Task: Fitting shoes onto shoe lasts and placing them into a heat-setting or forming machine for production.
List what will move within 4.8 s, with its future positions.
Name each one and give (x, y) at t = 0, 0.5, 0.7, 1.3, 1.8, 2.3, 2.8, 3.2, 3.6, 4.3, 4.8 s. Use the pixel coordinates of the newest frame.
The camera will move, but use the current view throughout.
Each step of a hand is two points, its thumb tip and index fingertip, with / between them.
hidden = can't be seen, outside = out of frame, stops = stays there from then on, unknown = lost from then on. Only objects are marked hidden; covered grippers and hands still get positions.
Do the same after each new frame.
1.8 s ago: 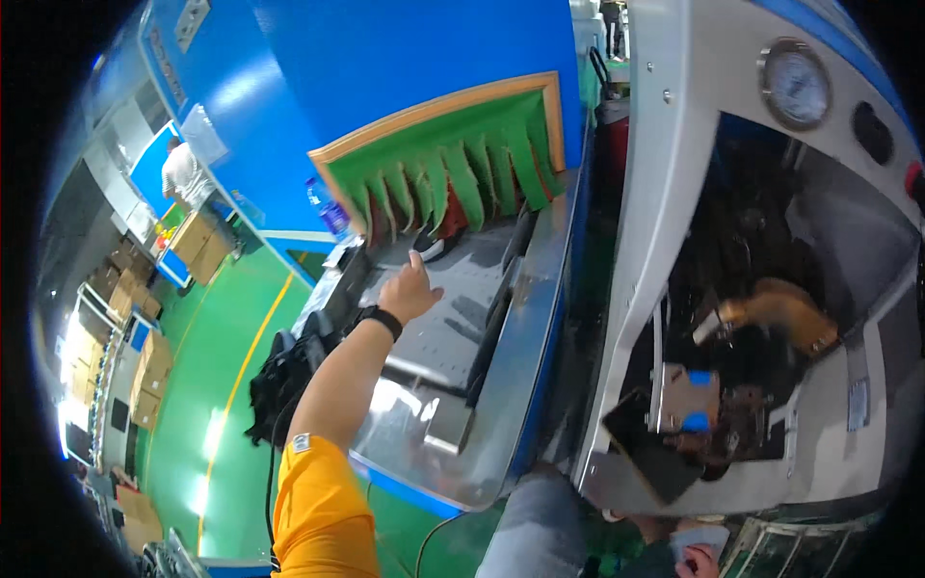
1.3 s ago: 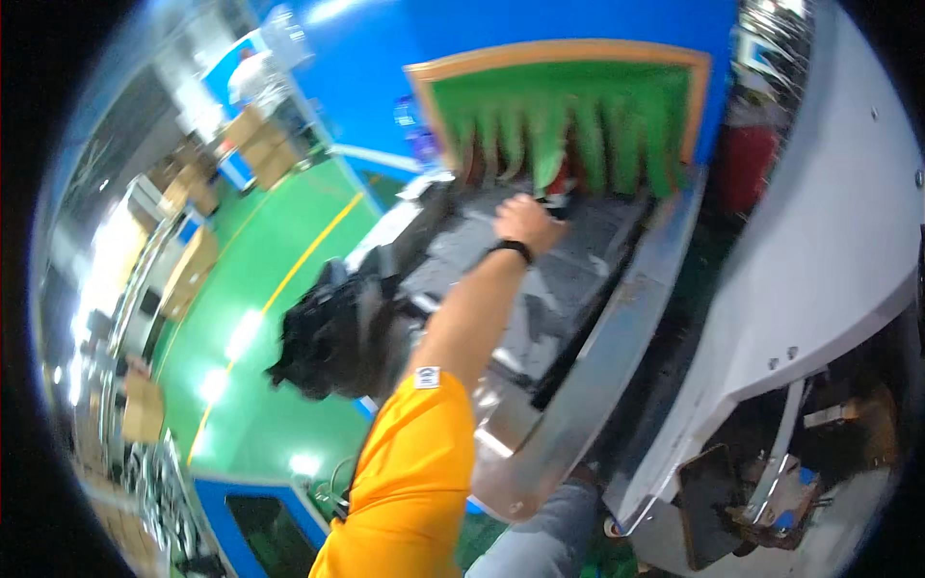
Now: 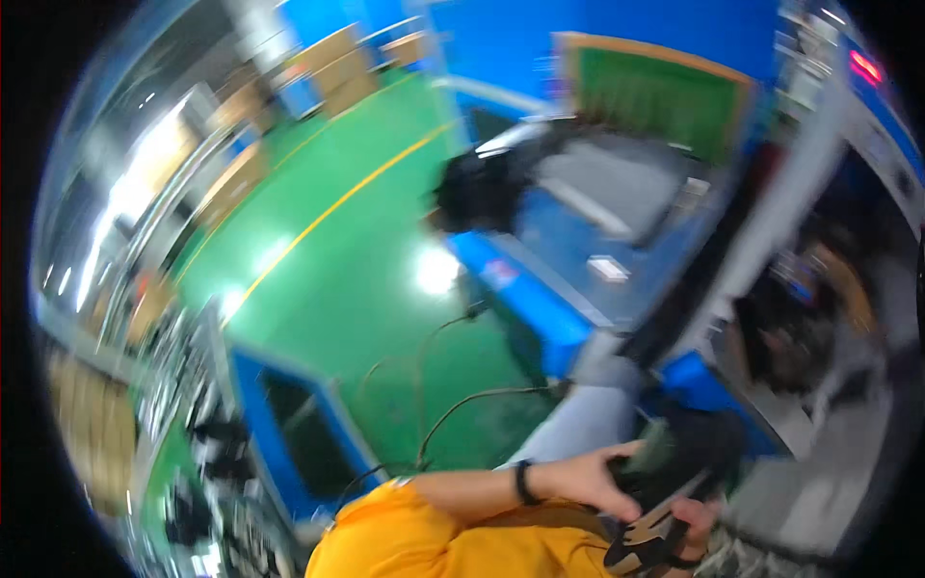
black sneaker with white trim: (676, 484) (754, 512) (802, 465) (848, 364) (851, 360) (822, 468) (692, 486) (681, 485) (678, 525) (680, 510) (534, 425)
green plastic shoe last: (650, 448) (755, 467) (796, 415) hidden hidden (851, 350) (847, 363) (754, 554) outside hidden hidden
left hand: (632, 518)/(667, 466) (663, 522)/(652, 520) (700, 471)/(696, 481) (770, 366)/(774, 384) (777, 383)/(778, 403) (772, 439)/(777, 458) (720, 461)/(699, 470) (696, 477)/(704, 448) (701, 539)/(716, 507) (682, 539)/(696, 505) (519, 426)/(519, 411)
right hand: (687, 501)/(690, 462) (758, 518)/(777, 477) (804, 476)/(849, 437) (850, 329)/(873, 295) (859, 327)/(892, 283) (778, 507)/(831, 476) (867, 379)/(840, 363) outside outside outside outside

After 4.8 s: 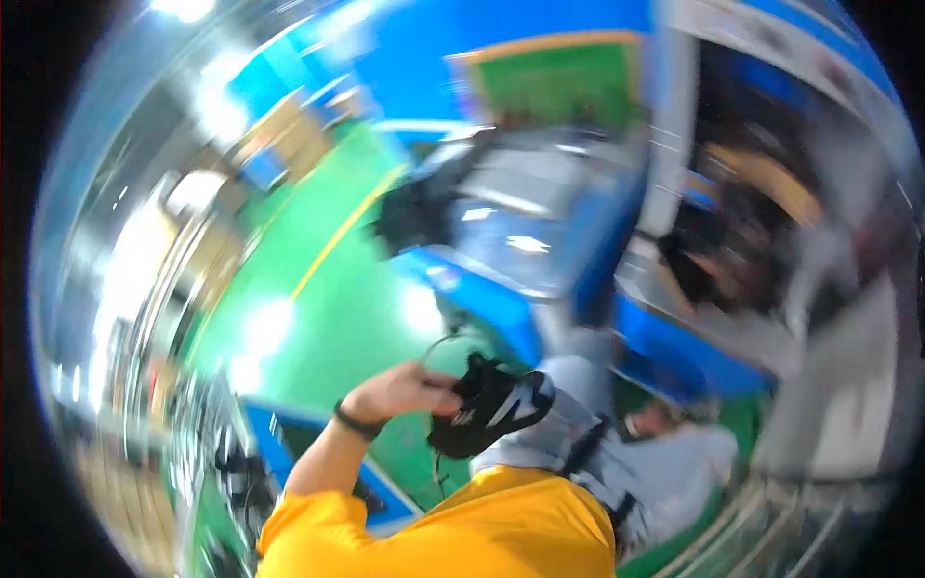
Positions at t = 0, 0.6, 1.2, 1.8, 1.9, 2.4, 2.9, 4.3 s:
black sneaker with white trim: (488, 407) (203, 420) (236, 451) (204, 547) hidden hidden hidden hidden
black sneaker with white trim: (581, 128) (581, 128) (581, 128) (581, 128) (581, 128) (581, 128) (572, 136) (714, 441)
left hand: (456, 406)/(461, 395) (222, 437)/(226, 453) (231, 451)/(231, 463) (161, 539)/(168, 553) (166, 474)/(160, 477) (475, 184)/(472, 167) (581, 146)/(556, 134) (648, 379)/(661, 372)
right hand: outside (706, 394)/(702, 388) (695, 405)/(694, 401) (664, 404)/(667, 393) (690, 414)/(689, 405) (706, 485)/(718, 471) (702, 452)/(706, 442) (741, 424)/(745, 380)

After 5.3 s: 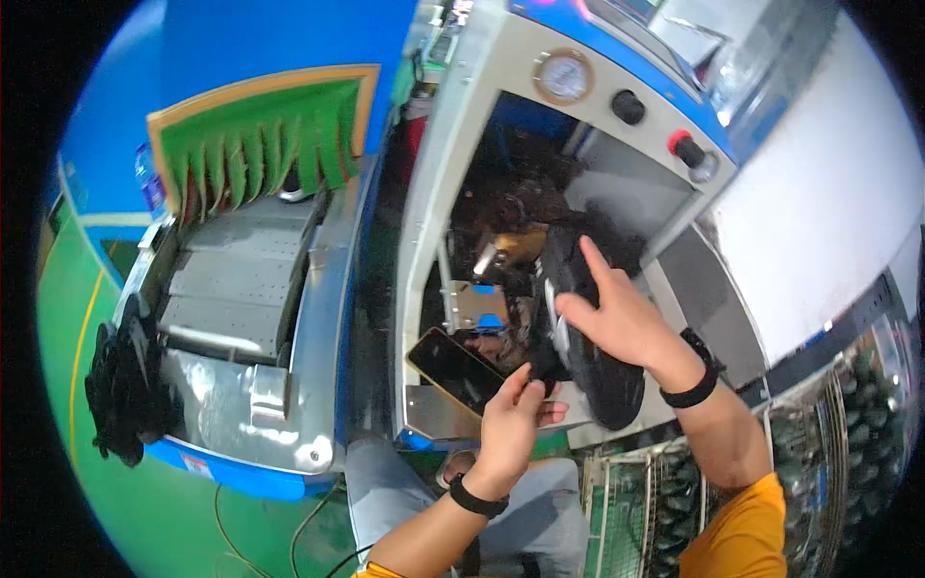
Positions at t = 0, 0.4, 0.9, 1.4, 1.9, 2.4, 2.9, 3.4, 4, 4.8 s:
black sneaker with white trim: (590, 329) (601, 322) (620, 441) (540, 532) (509, 546) (541, 544) (531, 523) (508, 533) (239, 432) (181, 368)
green plastic shoe last: hidden hidden (586, 325) (595, 361) (603, 492) (681, 486) hidden hidden hidden hidden
left hand: (541, 381)/(548, 375) (568, 432)/(575, 440) (541, 480)/(549, 457) (530, 528)/(511, 528) (480, 555)/(471, 545) (518, 572)/(509, 552) (523, 563)/(502, 545) (498, 565)/(478, 553) (225, 472)/(210, 461) (213, 307)/(215, 314)
right hand: (571, 311)/(588, 245) (586, 299)/(614, 230) (598, 499)/(644, 459) (623, 394)/(582, 371) (627, 519)/(628, 492) (654, 499)/(684, 494) (680, 441)/(677, 444) (681, 443)/(677, 443) (622, 478)/(619, 470) (549, 491)/(546, 481)

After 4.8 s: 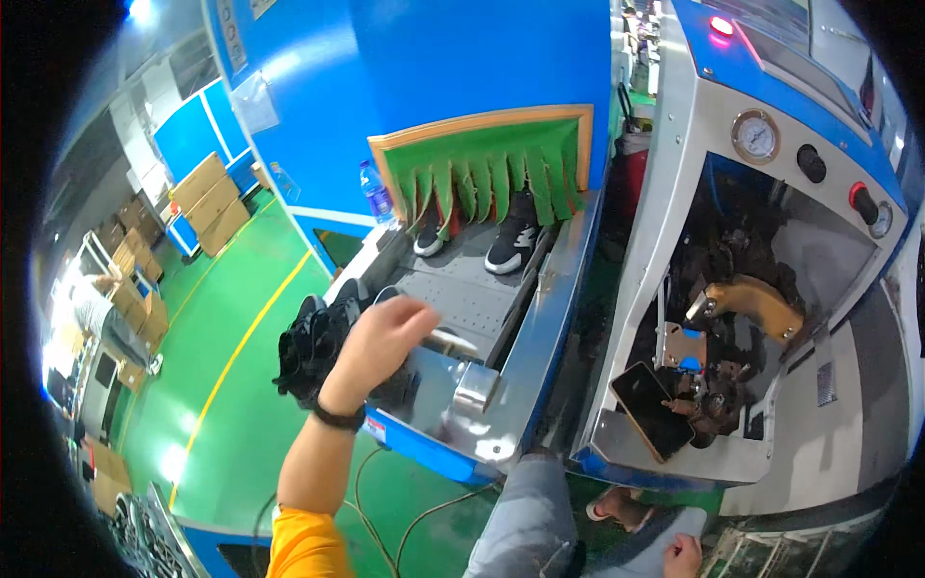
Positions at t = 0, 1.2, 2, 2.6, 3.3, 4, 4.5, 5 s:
black sneaker with white trim: (513, 236) (551, 476) (723, 521) (779, 393) (784, 364) (672, 573) (603, 572) (594, 574)
green plastic shoe last: hidden hidden (695, 488) hidden hidden (760, 405) (761, 456) outside
left hand: (433, 310)/(432, 316) (536, 525)/(542, 475) (645, 560)/(655, 547) (726, 448)/(736, 446) (719, 492)/(723, 500) (659, 536)/(680, 546) (596, 568)/(608, 551) outside/(597, 572)
right hand: (675, 545)/(677, 536) (621, 577)/(683, 513) (743, 551)/(776, 471) (770, 374)/(789, 306) (772, 334)/(809, 268) outside/(724, 563) (747, 533)/(780, 477) outside

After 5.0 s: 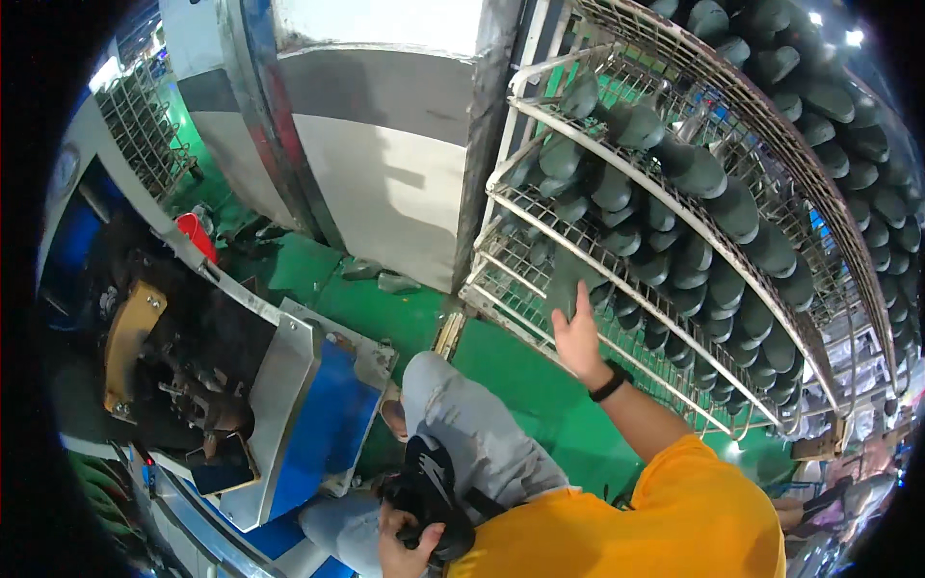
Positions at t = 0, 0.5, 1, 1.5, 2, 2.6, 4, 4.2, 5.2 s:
black sneaker with white trim: (429, 499) outside outside stops
black sneaker with white trim: (153, 565) (153, 565) (153, 565) (160, 568) hidden (318, 533) (173, 355) (173, 351) (427, 509)
left hand: (437, 528)/(413, 512) outside outside unknown
right hand: (554, 312)/(577, 283) (567, 261)/(571, 249) (436, 382)/(421, 367) (431, 416)/(424, 406) (411, 440)/(395, 424) (365, 573)/(277, 484) (131, 375)/(117, 316) (134, 366)/(110, 311) (267, 473)/(232, 416)

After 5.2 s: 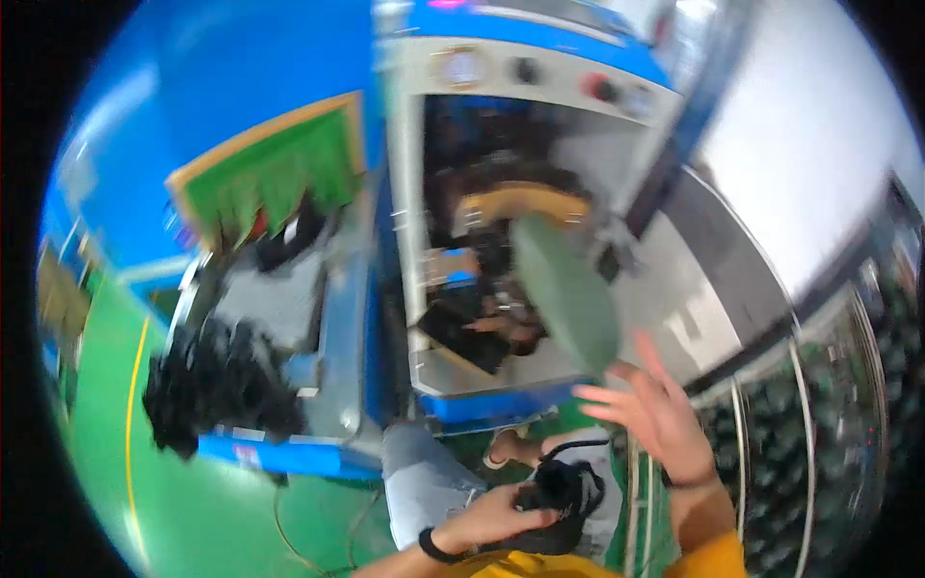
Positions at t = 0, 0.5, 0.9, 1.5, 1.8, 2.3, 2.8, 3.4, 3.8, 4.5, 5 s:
black sneaker with white trim: (260, 383) hidden hidden hidden hidden (304, 396) hidden hidden hidden hidden hidden
black sneaker with white trim: (556, 506) (554, 506) (566, 502) (480, 499) (323, 360) (288, 442) hidden hidden hidden hidden hidden
green plastic shoe last: (565, 293) (636, 402) (717, 501) hidden hidden hidden hidden hidden hidden hidden hidden
black sneaker with white trim: (289, 236) (289, 236) (289, 236) (289, 236) (289, 236) (289, 236) (289, 236) (289, 236) (281, 251) (289, 295) (485, 497)
left hand: (550, 508)/(550, 497) (522, 523)/(520, 517) (555, 518)/(542, 506) (399, 508)/(402, 489) (294, 453)/(272, 437) (305, 494)/(277, 493) unknown
right hand: (620, 390)/(607, 344) (645, 467)/(664, 414) (691, 508)/(721, 500) (713, 498)/(717, 498) (672, 474)/(673, 470) (570, 437)/(567, 427) (523, 449)/(518, 439) (573, 461)/(570, 454) (591, 475)/(584, 472) (536, 465)/(539, 438) (520, 525)/(498, 457)

